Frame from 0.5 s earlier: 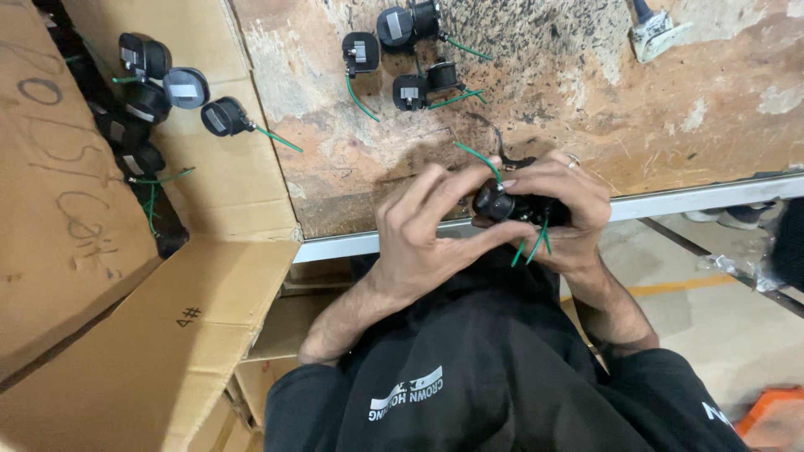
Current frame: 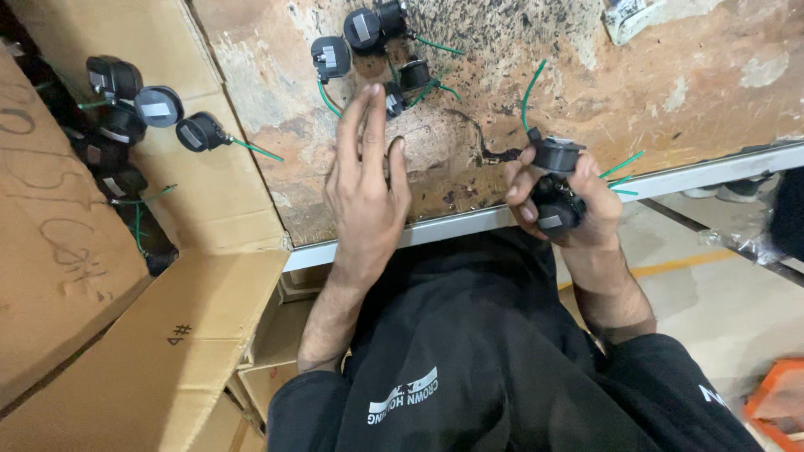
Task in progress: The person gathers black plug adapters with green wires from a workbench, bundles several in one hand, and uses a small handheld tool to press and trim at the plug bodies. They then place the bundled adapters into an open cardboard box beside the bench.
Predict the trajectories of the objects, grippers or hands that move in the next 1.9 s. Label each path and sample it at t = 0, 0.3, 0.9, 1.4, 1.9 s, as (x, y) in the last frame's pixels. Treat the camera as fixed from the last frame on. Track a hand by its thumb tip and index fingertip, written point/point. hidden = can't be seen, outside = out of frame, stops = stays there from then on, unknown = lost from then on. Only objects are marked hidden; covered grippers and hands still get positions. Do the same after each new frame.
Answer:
bundle of black plug adapters with green wires: (557, 188) (556, 197) (521, 219) (520, 202) (548, 197)
black plug adapter with green wire: (392, 100) (410, 129) (494, 193) (481, 200) hidden
black plug adapter with green wire: (330, 56) (330, 56) (330, 56) (330, 56) (334, 82)
left hand: (399, 142)/(376, 92) (416, 146)/(393, 116) (499, 222)/(474, 179) (446, 188)/(444, 173) (350, 124)/(343, 113)
right hand: (591, 171)/(528, 154) (570, 210)/(560, 160) (517, 193)/(490, 171) (489, 219)/(496, 181) (561, 199)/(554, 163)

